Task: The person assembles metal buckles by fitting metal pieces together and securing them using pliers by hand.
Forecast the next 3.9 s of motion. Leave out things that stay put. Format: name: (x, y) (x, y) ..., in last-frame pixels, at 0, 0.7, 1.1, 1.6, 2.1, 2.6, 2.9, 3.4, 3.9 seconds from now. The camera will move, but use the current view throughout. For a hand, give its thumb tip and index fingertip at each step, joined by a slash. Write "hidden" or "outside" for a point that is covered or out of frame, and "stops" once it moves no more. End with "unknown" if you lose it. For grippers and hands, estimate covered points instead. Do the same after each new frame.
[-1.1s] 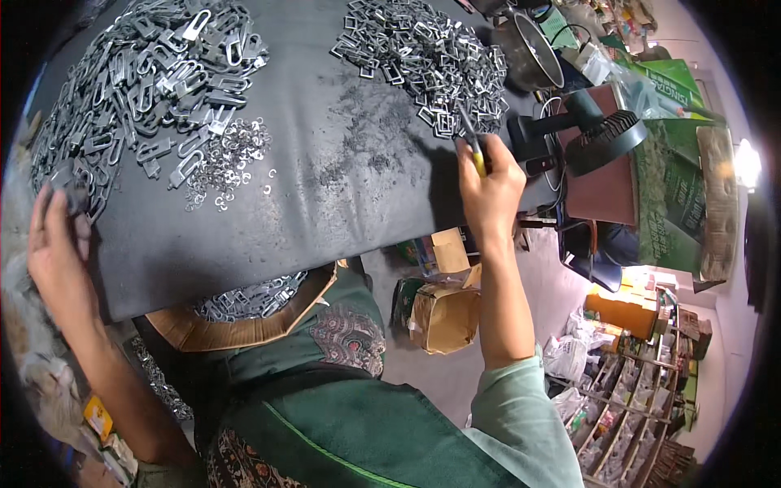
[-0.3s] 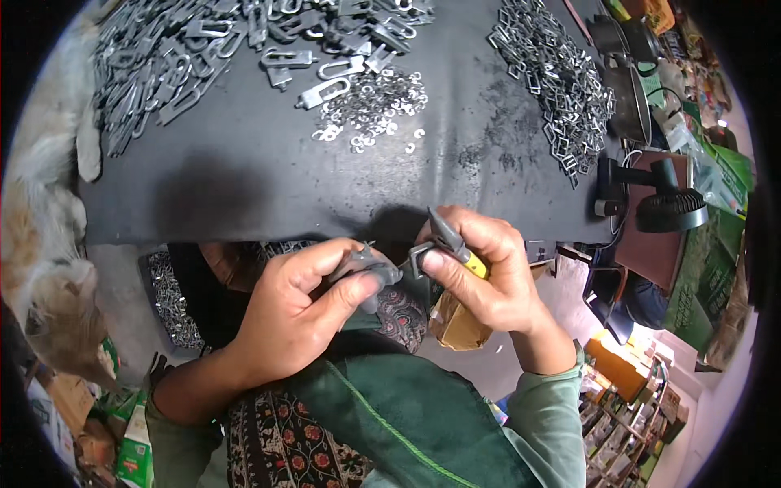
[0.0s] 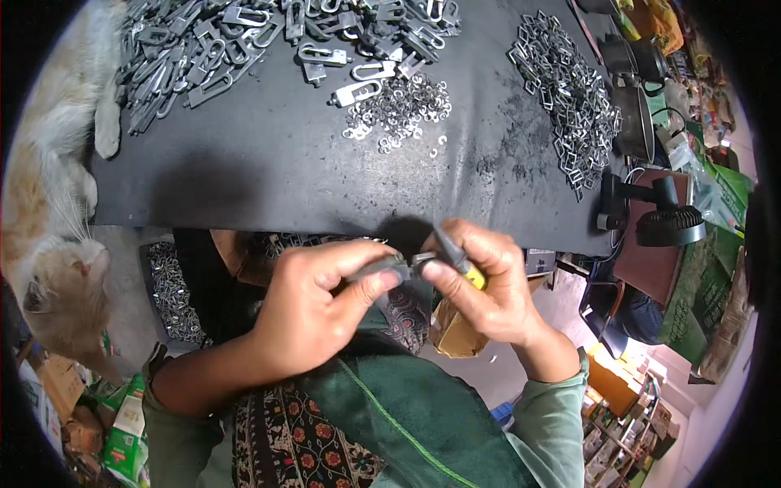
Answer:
yellow-handled pliers: (456, 256) (478, 170) (471, 171) (474, 170) (478, 160) (473, 152) (478, 154) (476, 156) (461, 229)
bunch of grey metal buckle hooks: (378, 271) (349, 259) (336, 258) (336, 255) (343, 263) (344, 262) (343, 256) (350, 253) (350, 244)
rectangular metal buckle ring: (421, 261) (388, 274) (390, 258) (390, 260) (395, 267) (397, 267) (392, 261) (399, 256) (404, 247)
left hand: (393, 284)/(394, 277) (365, 283)/(381, 268) (370, 277)/(369, 251) (373, 275)/(373, 253) (381, 278)/(379, 262) (381, 281)/(381, 259) (376, 273)/(375, 254) (379, 269)/(377, 249) (386, 254)/(393, 238)
right hand: (423, 269)/(430, 264) (485, 193)/(504, 173) (477, 196)/(500, 180) (490, 195)/(502, 168) (500, 184)/(501, 142) (491, 171)/(497, 139) (496, 175)/(500, 143) (490, 177)/(503, 149) (479, 258)/(496, 191)

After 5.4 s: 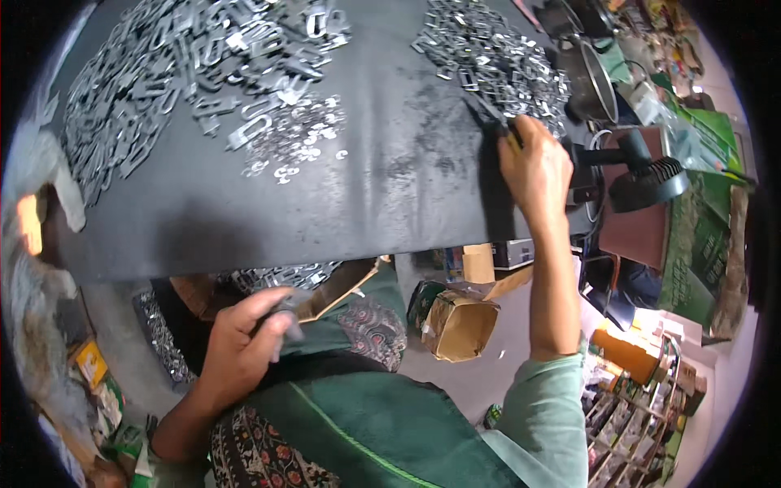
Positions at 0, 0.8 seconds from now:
yellow-handled pliers: (503, 122) (378, 278)
bunch of grey metal buckle hooks: (283, 317) (310, 311)
left hand: (285, 318)/(298, 294) (307, 298)/(324, 289)
right hand: (506, 138)/(520, 138) (357, 291)/(358, 274)

